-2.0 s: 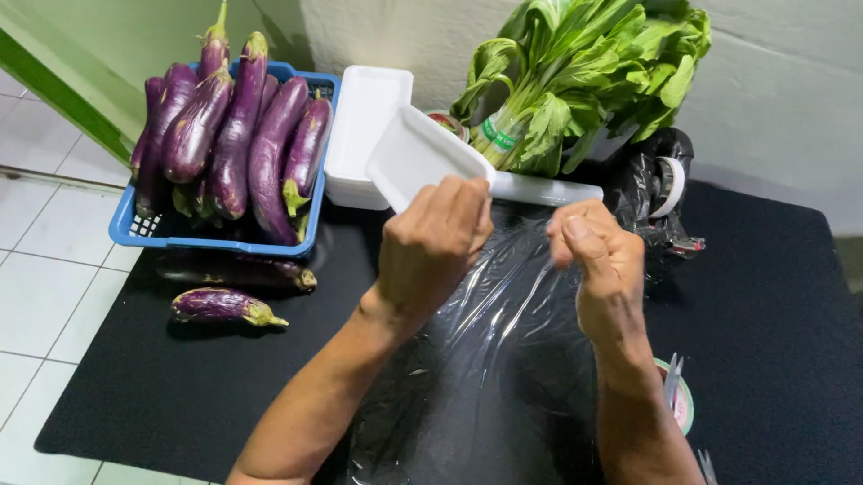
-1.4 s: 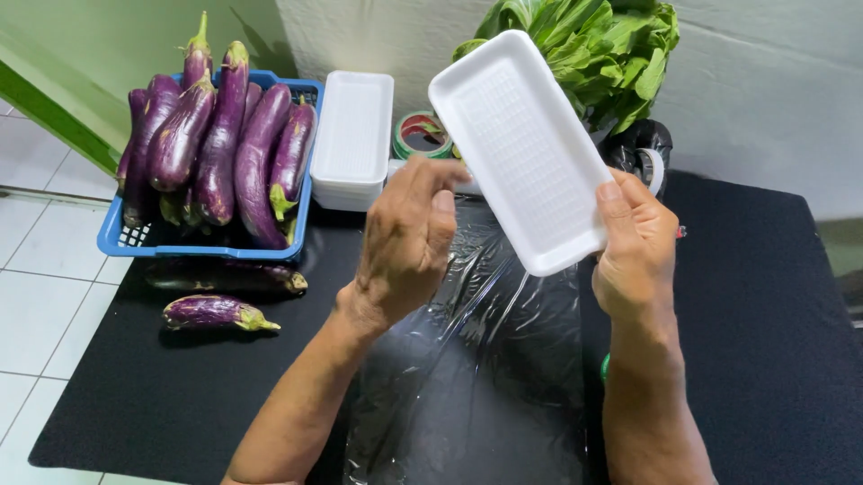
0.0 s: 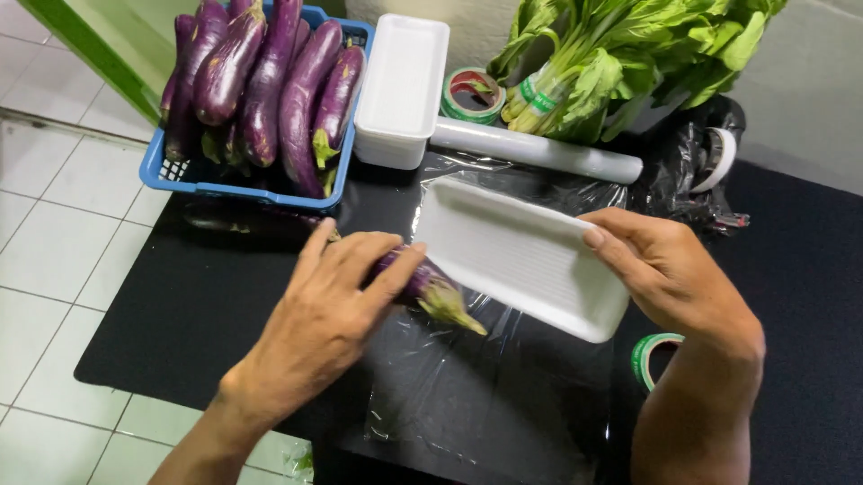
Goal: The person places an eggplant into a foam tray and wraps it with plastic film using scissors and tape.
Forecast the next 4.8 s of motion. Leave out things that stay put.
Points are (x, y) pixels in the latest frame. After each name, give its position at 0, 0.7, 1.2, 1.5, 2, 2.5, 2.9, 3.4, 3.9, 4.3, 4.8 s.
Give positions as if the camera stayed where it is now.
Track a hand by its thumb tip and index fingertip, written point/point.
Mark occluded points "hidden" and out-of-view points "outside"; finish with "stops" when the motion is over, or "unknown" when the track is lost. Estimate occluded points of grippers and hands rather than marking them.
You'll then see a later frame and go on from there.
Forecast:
white foam tray: (519, 259) (508, 263) (518, 233) (518, 231) (518, 234) (462, 243) (351, 277) (341, 290) (297, 326) (398, 325) (474, 327)
small purple eggplant: (411, 280) (537, 276) (543, 239) (544, 240) (550, 228) (469, 238) (355, 270) (342, 284) (306, 314) (402, 316) (483, 320)
sheet of clear plastic film: (492, 350) (492, 350) (492, 350) (492, 350) (492, 350) (492, 350) (492, 350) (478, 313) (485, 292) (503, 307) (549, 303)
left hand: (381, 290)/(419, 248) (507, 304)/(534, 251) (492, 194)/(456, 100) (449, 198)/(461, 186) (493, 207)/(504, 197) (420, 234)/(430, 207) (298, 273)/(311, 248) (289, 286)/(300, 265) (250, 319)/(255, 292) (365, 307)/(374, 292) (453, 303)/(447, 291)
right hand: (589, 236)/(562, 245) (574, 231)/(548, 239) (576, 249)/(563, 205) (570, 243)/(567, 185) (548, 254)/(561, 195) (547, 290)/(556, 261) (406, 444)/(414, 435) (377, 424)/(376, 430) (457, 415)/(463, 411) (453, 415)/(457, 406) (434, 409)/(432, 401)

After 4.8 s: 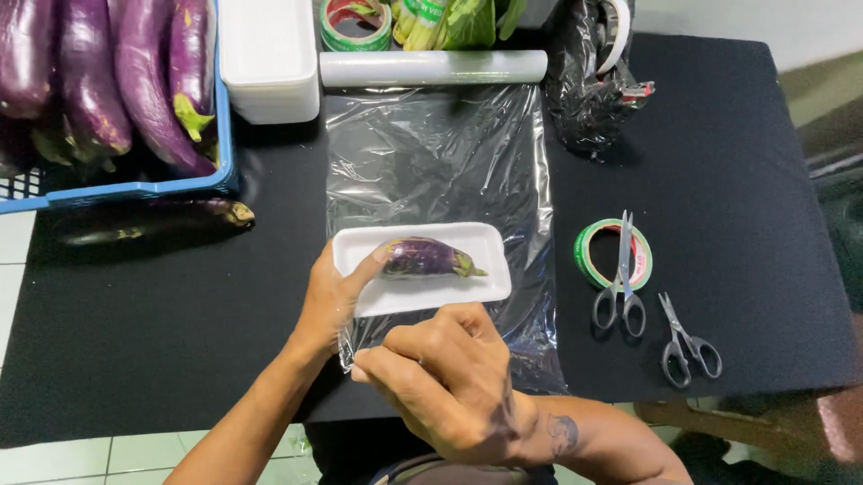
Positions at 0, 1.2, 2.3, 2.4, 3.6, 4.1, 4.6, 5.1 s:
white foam tray: (421, 268) (450, 233) stops
small purple eggplant: (426, 259) (448, 224) stops
sheet of clear plastic film: (442, 216) (440, 234) (440, 227) (441, 229) (442, 221) (447, 222) (452, 243) (445, 245)
left hand: (386, 249)/(381, 239) (353, 289)/(354, 298) (349, 290)/(352, 300) (348, 290)/(352, 301) (362, 250)/(364, 262) (353, 233)/(353, 245) (347, 287)/(358, 290) (360, 337)/(342, 310)
right hand: (365, 362)/(362, 355) (409, 431)/(398, 416) (547, 280)/(584, 247) (545, 278)/(574, 250) (549, 244)/(550, 250) (580, 220)/(571, 224) (577, 276)/(564, 276) (564, 329)/(559, 330)

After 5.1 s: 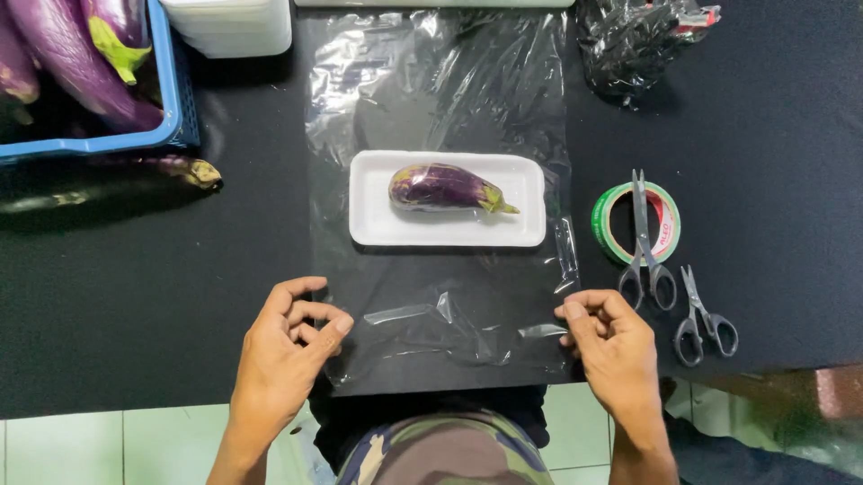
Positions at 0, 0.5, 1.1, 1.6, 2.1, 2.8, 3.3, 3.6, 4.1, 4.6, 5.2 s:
white foam tray: (446, 199) (446, 199) (446, 199) (446, 199) (446, 199) (456, 197) (458, 191) (466, 167) (493, 63) (467, 212) (453, 235)
small purple eggplant: (445, 189) (445, 189) (445, 189) (445, 189) (445, 189) (449, 183) (454, 175) (459, 153) (486, 35) (460, 201) (449, 225)
sheet of clear plastic film: (442, 209) (445, 207) (445, 205) (445, 205) (445, 205) (444, 190) (443, 164) (441, 138) (462, 47) (449, 140) (453, 168)
left hand: (345, 316)/(327, 284) (322, 321)/(311, 293) (291, 230)/(284, 203) (295, 155)/(289, 104) (389, 225)/(378, 165) (400, 253)/(412, 157) (379, 229)/(413, 143) (375, 198)/(412, 111) (392, 79)/outside (393, 215)/(411, 180) (404, 222)/(390, 165)
right hand: (571, 306)/(565, 306) (579, 305)/(576, 315) (611, 280)/(610, 267) (601, 244)/(594, 236) (587, 193)/(583, 182) (524, 241)/(517, 180) (547, 197)/(513, 168) (565, 187)/(514, 141) (579, 75)/(571, 25) (556, 218)/(522, 191) (605, 261)/(598, 234)

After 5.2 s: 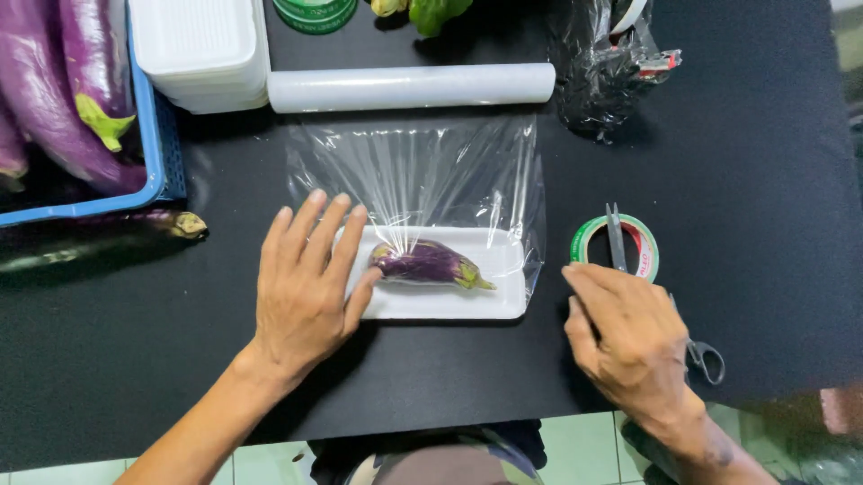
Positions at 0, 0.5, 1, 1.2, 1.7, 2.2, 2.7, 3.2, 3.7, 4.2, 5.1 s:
roll of plastic film: (411, 88) (420, 66) (415, 58) (412, 61) (406, 68) stops
large black-handled scissors: (618, 253) (627, 280) (668, 279) (669, 269) (678, 218) (656, 194) (635, 191) (631, 189) (600, 186) (592, 188) (576, 183)
left hand: (378, 267)/(362, 213) (355, 77)/(370, 40) (373, 72)/(365, 28) (373, 79)/(364, 30) (456, 83)/(478, 61) (511, 127)/(553, 132) (522, 165)/(549, 175) (522, 171)/(535, 191) (538, 180)/(543, 186) (543, 178)/(547, 184) (552, 171)/(554, 177)
right hand: (578, 298)/(569, 271) (613, 325)/(641, 281) (645, 318)/(652, 267) (648, 297)/(638, 254) (680, 250)/(641, 231) (656, 222)/(621, 228) (644, 221)/(603, 216) (639, 221)/(597, 216) (607, 217)/(565, 208) (606, 226)/(583, 214) (586, 223)/(568, 212)

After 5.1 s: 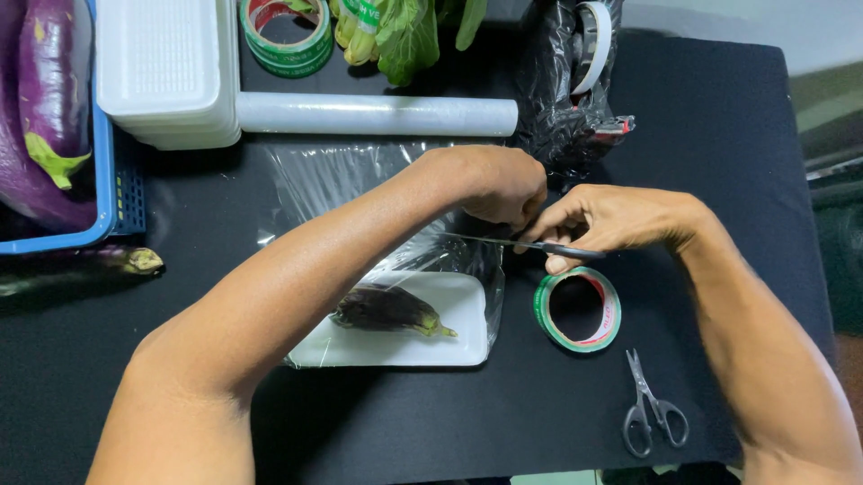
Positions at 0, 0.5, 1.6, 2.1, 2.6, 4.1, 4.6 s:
large black-handled scissors: (529, 245) (512, 246) (495, 245) (470, 243) (461, 241) (407, 240) (373, 239)
left hand: (519, 222)/(522, 226) (518, 220)/(522, 220) (412, 151)/(454, 134) (405, 130)/(441, 114) (362, 119)/(397, 110) (327, 115)/(350, 120) (341, 116)/(373, 100)
right hand: (549, 276)/(535, 262) (529, 279)/(521, 264) (519, 271)/(491, 258) (493, 270)/(473, 260) (483, 271)/(458, 257) (423, 266)/(406, 253) (393, 265)/(383, 258)

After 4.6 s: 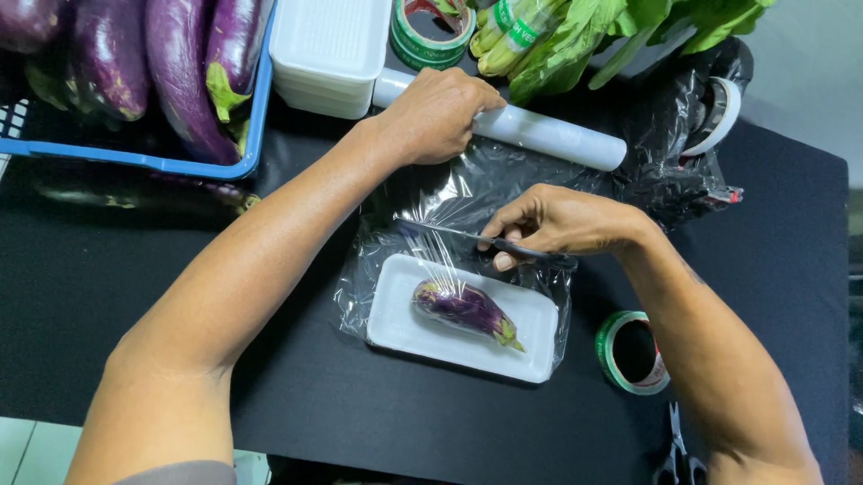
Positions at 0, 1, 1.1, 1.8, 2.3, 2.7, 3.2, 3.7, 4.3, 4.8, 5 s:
large black-handled scissors: (479, 240) (433, 226) (429, 223) (418, 226) (410, 222) (395, 216) (667, 298) (705, 313) hidden hidden hidden
left hand: (464, 118)/(496, 112) (460, 112)/(501, 109) (461, 110)/(505, 101) (459, 113)/(499, 113) (462, 113)/(505, 103) (464, 113)/(506, 97) (459, 103)/(472, 107) (444, 97)/(466, 107) (422, 99)/(436, 102) (427, 117)/(452, 106) (447, 140)/(466, 96)
right hand: (497, 269)/(480, 260) (441, 251)/(436, 254) (438, 247)/(434, 249) (426, 251)/(423, 254) (412, 248)/(417, 251) (403, 243)/(403, 226) (695, 359)/(692, 306) (713, 360)/(728, 327) (601, 154)/(582, 114) (589, 170)/(592, 139) (584, 170)/(590, 139)

